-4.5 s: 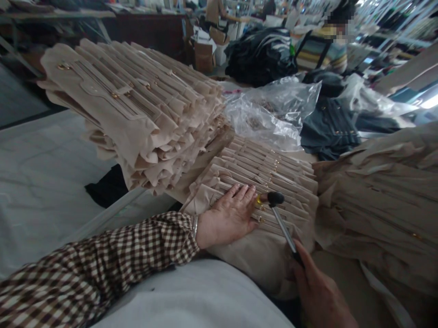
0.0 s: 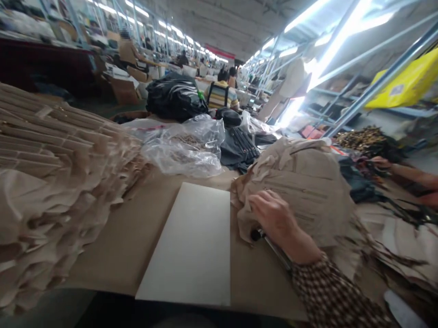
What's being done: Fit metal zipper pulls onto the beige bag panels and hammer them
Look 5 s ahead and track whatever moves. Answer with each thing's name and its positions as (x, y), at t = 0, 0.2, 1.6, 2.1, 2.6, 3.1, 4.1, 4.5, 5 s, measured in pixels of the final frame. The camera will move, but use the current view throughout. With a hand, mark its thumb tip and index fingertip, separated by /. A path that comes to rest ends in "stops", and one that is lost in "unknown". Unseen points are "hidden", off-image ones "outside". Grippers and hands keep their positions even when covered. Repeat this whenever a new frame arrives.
beige zippered bag panel: (291, 205) (289, 208) (201, 268) (201, 262) (196, 262) (196, 262) hidden hidden hidden
beige zippered bag panel: hidden hidden (303, 232) (303, 232) (283, 225) outside (197, 270) (207, 249) (207, 249)
right hand: (253, 204)/(248, 206) (291, 214)/(288, 209) (204, 219)/(207, 216) (244, 213)/(240, 211) (293, 208)/(293, 211) (248, 257)/(247, 260) (216, 224)/(220, 229) (291, 182)/(285, 183) (303, 178)/(284, 175)

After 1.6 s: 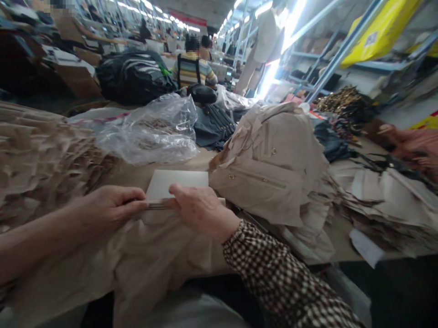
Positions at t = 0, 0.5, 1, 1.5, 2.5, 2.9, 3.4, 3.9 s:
beige zippered bag panel: (164, 246) (178, 241) (174, 242) (174, 242) hidden hidden hidden hidden
beige zippered bag panel: (259, 193) (259, 193) (254, 192) hidden (169, 248) (179, 228) stops
beige zippered bag panel: hidden hidden hidden hidden hidden (282, 150) (282, 150) (288, 140)
left hand: (152, 206)/(144, 214) (174, 225)/(180, 209) (175, 216)/(178, 200) (138, 238)/(149, 234) (162, 206)/(166, 207) (169, 219)/(183, 213) unknown
right hand: (168, 200)/(174, 198) (218, 188)/(215, 187) (266, 175)/(267, 178) (184, 225)/(186, 228) (194, 204)/(199, 208) (261, 149)/(256, 151) (272, 143)/(255, 144) (275, 120)/(271, 124)

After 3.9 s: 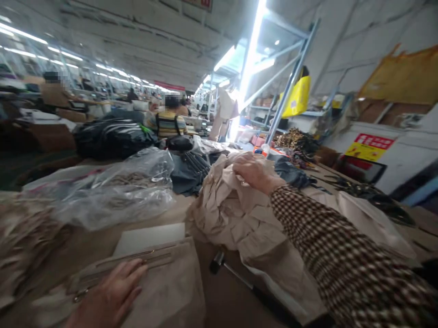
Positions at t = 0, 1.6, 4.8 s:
beige zippered bag panel: (250, 187) (159, 261) hidden
left hand: (135, 280)/(148, 269) (142, 210)/(157, 185) unknown

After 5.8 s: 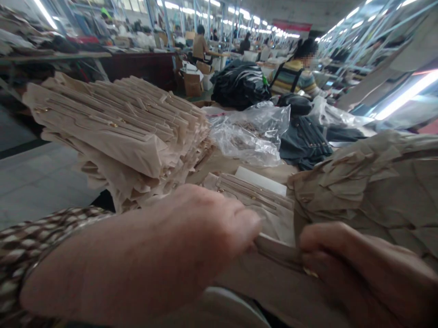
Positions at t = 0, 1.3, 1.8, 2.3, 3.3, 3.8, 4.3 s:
beige zippered bag panel: (274, 278) (248, 266) stops
beige zippered bag panel: hidden (432, 195) outside (339, 241) hidden hidden hidden
left hand: (240, 237)/(233, 243) (244, 211)/(253, 207) (279, 215)/(278, 213) (280, 201)/(285, 203) (377, 196)/(386, 189) (302, 216)/(303, 215) (260, 261)/(252, 271)
right hand: (305, 254)/(300, 253) (350, 184)/(353, 191) (432, 217)/(428, 205) (310, 233)/(303, 232) unknown

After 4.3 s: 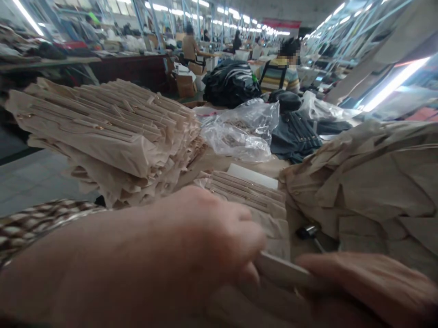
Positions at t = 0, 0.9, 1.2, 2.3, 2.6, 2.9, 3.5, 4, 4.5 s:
beige zippered bag panel: hidden (259, 227) (270, 227) stops
beige zippered bag panel: hidden hidden (351, 184) (364, 191) (395, 228) (338, 209) (298, 227) (305, 222) (316, 215)
left hand: (239, 247)/(231, 257) (246, 227)/(255, 211) (239, 232)/(254, 213) (335, 171)/(320, 146) unknown

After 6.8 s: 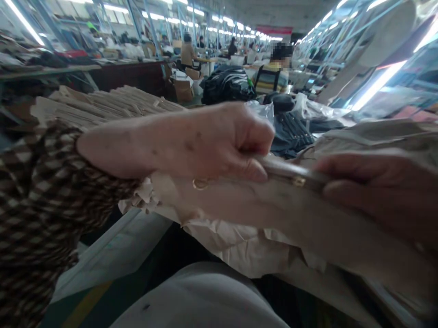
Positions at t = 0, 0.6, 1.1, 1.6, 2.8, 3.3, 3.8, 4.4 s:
beige zippered bag panel: (287, 211) (234, 231) (238, 234) (244, 229) stops
beige zippered bag panel: hidden (279, 183) (279, 183) (289, 193) hidden hidden (314, 178) (295, 195)
left hand: (263, 179)/(248, 174) (233, 191)/(225, 190) (239, 195)/(238, 195) (240, 215)/(244, 206) (232, 208)/(248, 204) (233, 208)/(246, 206) (262, 189)/(267, 180) (265, 143)/(265, 147)
right hand: (313, 189)/(309, 191) (259, 202)/(264, 212) (258, 202)/(261, 210) (267, 182)/(258, 184) unknown

